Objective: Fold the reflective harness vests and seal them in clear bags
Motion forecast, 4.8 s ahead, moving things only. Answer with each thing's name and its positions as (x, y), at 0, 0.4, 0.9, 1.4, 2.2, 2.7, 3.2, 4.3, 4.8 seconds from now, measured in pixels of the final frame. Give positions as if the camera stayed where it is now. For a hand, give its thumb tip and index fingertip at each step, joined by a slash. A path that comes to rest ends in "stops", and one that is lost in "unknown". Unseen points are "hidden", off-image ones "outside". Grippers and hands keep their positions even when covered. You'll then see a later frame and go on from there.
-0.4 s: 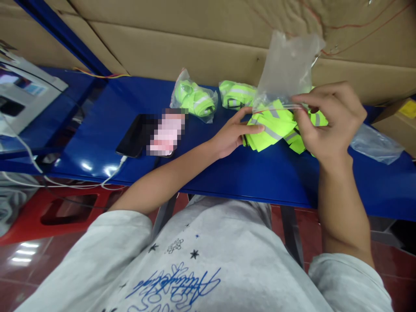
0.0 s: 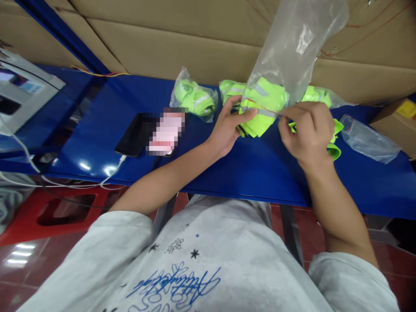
neon reflective harness vest: (261, 107) (257, 101) (267, 97) (257, 103) (242, 87) (243, 92) (241, 94) (252, 142) (246, 142)
clear zip bag: (292, 56) (279, 56) (260, 53) (237, 67) (233, 72) (241, 89) (246, 99) (253, 134) (249, 133)
left hand: (259, 107)/(249, 99) (254, 100)/(243, 95) (267, 118)/(249, 109) (260, 103)/(261, 91) (258, 108)/(259, 108) (267, 121)/(270, 120) (253, 102)/(265, 115) (255, 100)/(262, 110) (247, 96)/(256, 105)
right hand: (279, 118)/(273, 113) (270, 113)/(275, 107) (271, 110)/(264, 104) (259, 115)/(260, 116) (266, 112)/(263, 119) (257, 119)/(261, 121) (259, 126)/(267, 91) (280, 112)/(281, 121) (282, 111)/(281, 117)

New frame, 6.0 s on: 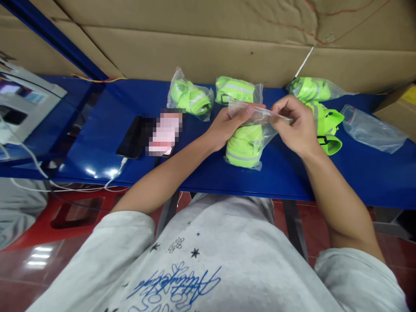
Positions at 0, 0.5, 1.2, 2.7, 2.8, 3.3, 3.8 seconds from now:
neon reflective harness vest: (246, 146) (247, 149) (244, 163) (241, 149) (245, 149) (248, 116) (274, 87)
clear zip bag: (248, 136) (249, 138) (248, 153) (244, 141) (247, 139) (245, 103) (272, 80)
left hand: (255, 104)/(263, 109) (263, 118)/(258, 117) (266, 141)/(263, 136) (253, 103)/(257, 116) (255, 104)/(261, 110) (248, 98)/(248, 95) (259, 112)/(257, 112)
right hand: (267, 117)/(276, 120) (262, 120)/(272, 123) (256, 134)/(261, 135) (259, 117)/(266, 129) (261, 114)/(269, 124) (253, 127)/(256, 114) (275, 110)/(296, 84)

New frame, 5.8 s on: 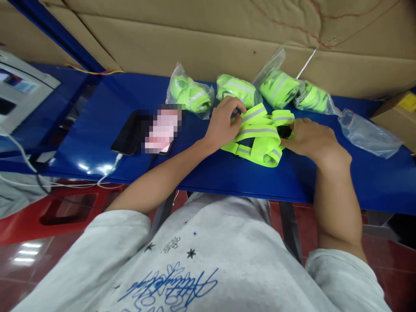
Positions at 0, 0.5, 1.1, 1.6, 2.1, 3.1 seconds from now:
neon reflective harness vest: (259, 136) (264, 132) (253, 149) (249, 152) (253, 152) (252, 149)
left hand: (235, 116)/(244, 115) (266, 140)/(266, 136) (257, 130)/(263, 116) (251, 132)/(257, 120) (252, 131)/(252, 119) (216, 134)/(207, 104)
right hand: (277, 139)/(291, 130) (287, 116)/(282, 109) (265, 122)/(260, 120) (258, 131)/(254, 119) (263, 137)/(260, 117) (276, 140)/(276, 125)

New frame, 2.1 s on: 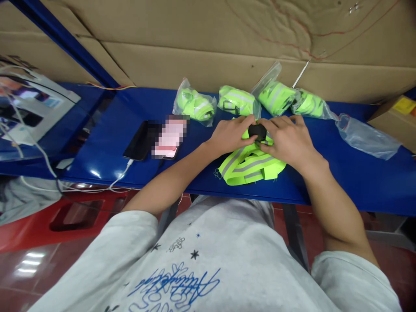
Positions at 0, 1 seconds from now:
left hand: (253, 136)/(253, 125) (219, 140)/(210, 113)
right hand: (263, 142)/(260, 123) (276, 144)/(276, 131)

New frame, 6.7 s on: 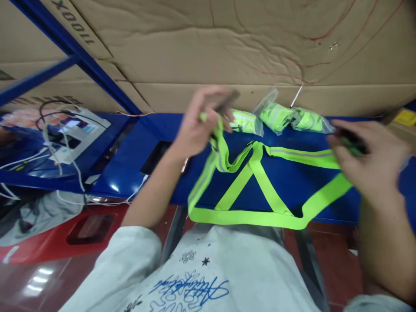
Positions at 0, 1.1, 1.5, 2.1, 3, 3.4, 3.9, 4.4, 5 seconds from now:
neon reflective harness vest: (257, 178) (252, 183) (250, 182) (247, 175) (248, 178) (247, 179) (247, 178) (245, 176) (248, 184)
left hand: (210, 110)/(222, 90) (257, 166)/(254, 144) (264, 175)/(262, 149) (233, 127)/(243, 110) (245, 136)/(260, 139) (255, 144)/(254, 150) (255, 146)/(255, 144) (259, 151)/(256, 142) (265, 167)/(262, 154)
right hand: (329, 139)/(327, 123) (273, 157)/(259, 146) (261, 162)/(258, 147) (275, 163)/(251, 147) (273, 146)/(266, 157) (267, 140)/(257, 155) (261, 147)/(244, 143) (254, 153)/(261, 122) (254, 153)/(250, 141)

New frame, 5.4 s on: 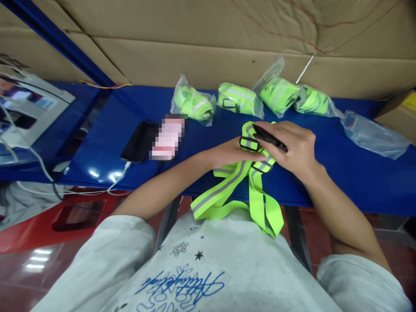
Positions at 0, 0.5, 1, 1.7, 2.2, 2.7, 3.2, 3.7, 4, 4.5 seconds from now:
neon reflective harness vest: (247, 175) (248, 175) (248, 174) (246, 171) (248, 170) (250, 171) (251, 165) (248, 170) stops
left hand: (270, 161)/(270, 155) (269, 165)/(271, 156) (258, 165)/(276, 158) (271, 171)/(273, 164) (272, 162)/(271, 165) (268, 177)/(275, 173) (271, 166)/(270, 163) (263, 164)/(272, 136) (272, 161)/(272, 149) (272, 162)/(272, 156)
right hand: (259, 139)/(254, 129) (260, 134)/(262, 137) (263, 140)/(262, 129) (262, 129)/(262, 137) (264, 128)/(264, 135) (259, 127)/(258, 127) (276, 132)/(270, 124) (268, 141)/(260, 124) (258, 140)/(252, 130) (261, 140)/(254, 136)

